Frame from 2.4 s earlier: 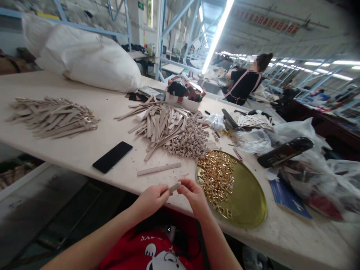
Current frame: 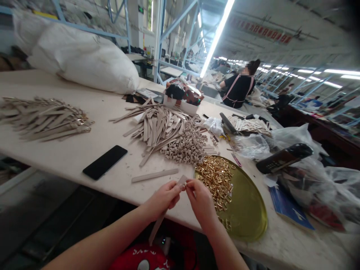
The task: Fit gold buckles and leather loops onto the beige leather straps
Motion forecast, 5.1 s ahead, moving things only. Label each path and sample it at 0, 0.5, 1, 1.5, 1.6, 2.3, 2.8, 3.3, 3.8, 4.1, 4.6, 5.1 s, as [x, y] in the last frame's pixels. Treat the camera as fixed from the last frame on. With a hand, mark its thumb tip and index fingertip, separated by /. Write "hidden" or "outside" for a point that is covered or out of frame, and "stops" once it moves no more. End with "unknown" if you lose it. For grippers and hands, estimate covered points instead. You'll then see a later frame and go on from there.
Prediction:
beige leather strap: [163, 214] [151, 221] [167, 205] [172, 199] [172, 199] [174, 210] [169, 194] [167, 188] [163, 185] [162, 192] [160, 201] [161, 198]
gold buckle: [185, 184] [177, 190] [170, 204] [169, 202] [169, 201] [166, 213] hidden hidden hidden hidden hidden [163, 198]
small beige leather loop: hidden hidden hidden hidden hidden hidden hidden [187, 162] [179, 177] [170, 190] hidden hidden
left hand: [183, 184]/[182, 192] [173, 194]/[171, 199] [169, 209]/[169, 215] [170, 206]/[168, 212] [170, 205]/[167, 212] [170, 221]/[162, 228] [170, 196]/[166, 202] [167, 189]/[164, 195] [162, 188]/[161, 193] [161, 196]/[160, 202] [164, 202]/[162, 210] [164, 200]/[164, 195]
right hand: [187, 186]/[186, 189] [179, 195]/[180, 192] [173, 204]/[173, 201] [174, 203]/[172, 204] [175, 202]/[173, 204] [171, 215]/[174, 216] [199, 172]/[197, 172] [188, 163]/[188, 163] [183, 171]/[179, 178] [172, 185]/[174, 193] [163, 198]/[167, 197] [167, 199]/[165, 196]

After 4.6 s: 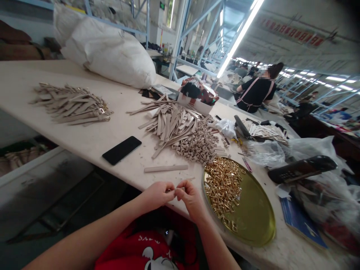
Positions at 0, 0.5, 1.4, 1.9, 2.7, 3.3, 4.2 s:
beige leather strap: [172, 191] [173, 189] [172, 203] [174, 202] [174, 179] [167, 176] [167, 176]
beige leather strap: [166, 169] [166, 169] [166, 169] [166, 169] [174, 168] [166, 204] [170, 188]
gold buckle: hidden [176, 189] [185, 204] [182, 204] [188, 181] stops
small beige leather loop: hidden hidden hidden hidden [182, 180] [189, 185] hidden
left hand: [177, 193]/[174, 200] [176, 190]/[176, 186] [177, 214]/[178, 201] [176, 208]/[178, 201] [175, 168]/[173, 167] [181, 203]/[173, 198] [185, 174]/[185, 181]
right hand: [176, 189]/[179, 189] [181, 190]/[178, 187] [180, 205]/[179, 203] [181, 205]/[178, 205] [186, 180]/[187, 177] [202, 188]/[200, 192] [199, 157]/[199, 159]

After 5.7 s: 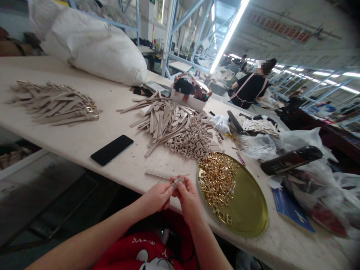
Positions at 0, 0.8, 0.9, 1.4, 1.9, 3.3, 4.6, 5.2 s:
beige leather strap: [174, 184] [177, 172] [177, 172] [175, 188] [173, 191] [176, 202] [177, 198] [179, 204]
gold buckle: hidden hidden hidden [184, 188] [178, 193] [184, 192] [176, 204] [175, 200]
left hand: [176, 187]/[175, 196] [174, 178]/[174, 183] [174, 179]/[173, 185] [184, 189]/[180, 192] [176, 194]/[175, 195] [175, 202]/[172, 209] [177, 199]/[171, 205] [176, 205]/[171, 209]
right hand: [179, 182]/[179, 179] [213, 176]/[213, 179] [215, 175]/[213, 177] [188, 186]/[186, 190] [178, 195]/[176, 198] [185, 193]/[185, 196] [180, 194]/[179, 198] [177, 203]/[179, 204]

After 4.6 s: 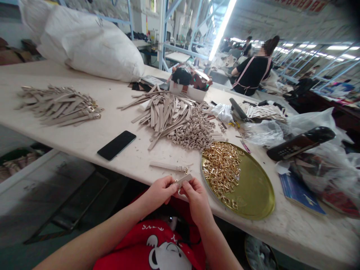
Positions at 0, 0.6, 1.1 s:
beige leather strap: [180, 183] [183, 187] [177, 172]
gold buckle: [181, 190] [179, 186] [175, 170]
left hand: [180, 185]/[176, 192] [181, 191]/[176, 195] [182, 176]/[179, 174]
right hand: [184, 181]/[183, 185] [181, 189]/[183, 190] [184, 169]/[182, 177]

